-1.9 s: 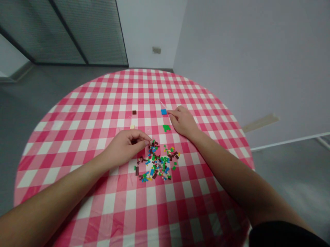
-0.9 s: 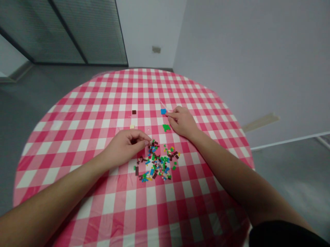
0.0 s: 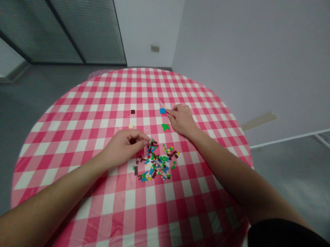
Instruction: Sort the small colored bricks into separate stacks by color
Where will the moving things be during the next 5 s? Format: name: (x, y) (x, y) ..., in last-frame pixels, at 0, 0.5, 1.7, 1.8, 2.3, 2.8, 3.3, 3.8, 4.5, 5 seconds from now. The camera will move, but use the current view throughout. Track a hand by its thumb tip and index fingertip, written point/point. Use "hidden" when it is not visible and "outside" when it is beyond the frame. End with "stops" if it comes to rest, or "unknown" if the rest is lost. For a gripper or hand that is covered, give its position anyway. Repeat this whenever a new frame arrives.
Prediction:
right hand: (168, 114)/(163, 110) (169, 113)/(165, 112) (169, 119)/(163, 119) (168, 123)/(163, 122) (172, 128)/(164, 126) (169, 128)/(164, 126) (169, 127)/(164, 125) (167, 127)/(162, 120) (169, 141)/(168, 142) (171, 153)/(171, 154)

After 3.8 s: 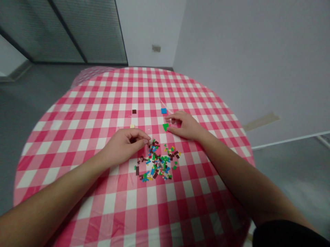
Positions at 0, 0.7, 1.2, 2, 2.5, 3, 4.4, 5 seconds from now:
left hand: (149, 141)/(151, 141) (149, 141)/(150, 142) (149, 142)/(150, 142) (142, 158)/(145, 162) (152, 157)/(158, 159) (147, 160)/(148, 165) (150, 148)/(151, 150) (153, 139)/(150, 140)
right hand: (168, 127)/(163, 120) (170, 141)/(169, 142) (172, 153)/(172, 154) (174, 151)/(174, 154) (173, 146)/(170, 150) (168, 148)/(167, 153) (169, 135)/(163, 137) (167, 130)/(165, 132)

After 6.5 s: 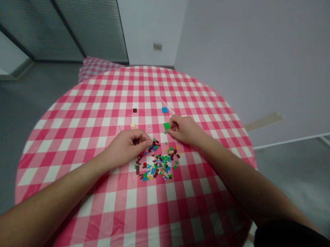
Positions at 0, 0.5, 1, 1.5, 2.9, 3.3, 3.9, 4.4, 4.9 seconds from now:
left hand: (153, 142)/(150, 146) (152, 143)/(150, 147) (152, 142)/(150, 146) (140, 152)/(143, 157) (154, 168)/(155, 176) (152, 174)/(153, 180) (156, 172)/(156, 179) (155, 145)/(158, 148) (153, 143)/(153, 144)
right hand: (169, 131)/(171, 128) (168, 130)/(171, 128) (168, 130)/(171, 128) (172, 142)/(170, 144) (174, 141)/(172, 143) (174, 145)/(172, 148) (170, 151)/(170, 155) (157, 151)/(156, 148) (154, 143)/(153, 144)

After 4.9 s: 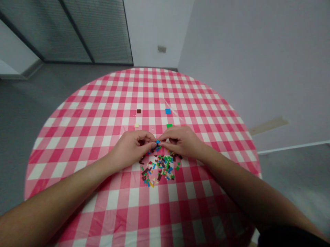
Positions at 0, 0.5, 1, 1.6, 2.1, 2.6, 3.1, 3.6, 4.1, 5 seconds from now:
small blue brick: (158, 142) (169, 118) (167, 116) stops
left hand: (156, 143)/(156, 145) (151, 138)/(152, 141) (151, 139)/(152, 142) (151, 140)/(152, 144) (152, 140)/(152, 144) (152, 140)/(152, 144) (152, 141)/(152, 145) (151, 144)/(153, 146) (145, 162)/(144, 167) (147, 156)/(145, 160)
right hand: (157, 144)/(156, 144) (171, 119)/(170, 118) (170, 119)/(166, 116) (171, 119)/(166, 117) (170, 118)/(166, 116) (170, 119)/(166, 117) (171, 119)/(165, 116) (172, 130)/(168, 131) (178, 165)/(174, 172) (172, 155)/(170, 160)

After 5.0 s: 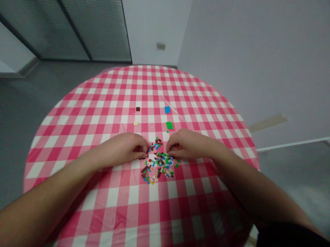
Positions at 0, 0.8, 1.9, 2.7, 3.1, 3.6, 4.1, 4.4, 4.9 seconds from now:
small blue brick: hidden hidden (157, 142) (157, 142) (175, 116) (171, 114) stops
left hand: (146, 154)/(145, 158) (150, 153)/(151, 158) (159, 145)/(158, 149) (158, 143)/(159, 145) (157, 139)/(157, 140) (156, 140)/(156, 141) (156, 140)/(155, 143) stops
right hand: (172, 152)/(169, 158) (175, 162)/(171, 168) (158, 142)/(156, 145) (158, 142)/(155, 142) (176, 116)/(173, 116) (174, 116)/(170, 115) stops

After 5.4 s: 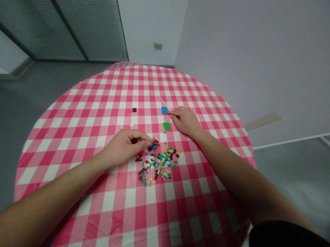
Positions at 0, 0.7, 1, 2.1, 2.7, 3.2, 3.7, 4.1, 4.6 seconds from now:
small green brick: hidden hidden hidden hidden hidden hidden hidden (164, 165) (174, 136)
left hand: (152, 143)/(152, 145) (141, 137)/(144, 139) (137, 138)/(138, 141) (145, 152)/(143, 158) stops
right hand: (171, 114)/(166, 113) (171, 116)/(167, 116) (167, 130)/(164, 131) (167, 133)/(166, 135) (167, 132)/(168, 133) (167, 132)/(168, 134) (166, 155)/(165, 158) (167, 165)/(169, 168) (176, 134)/(175, 139)

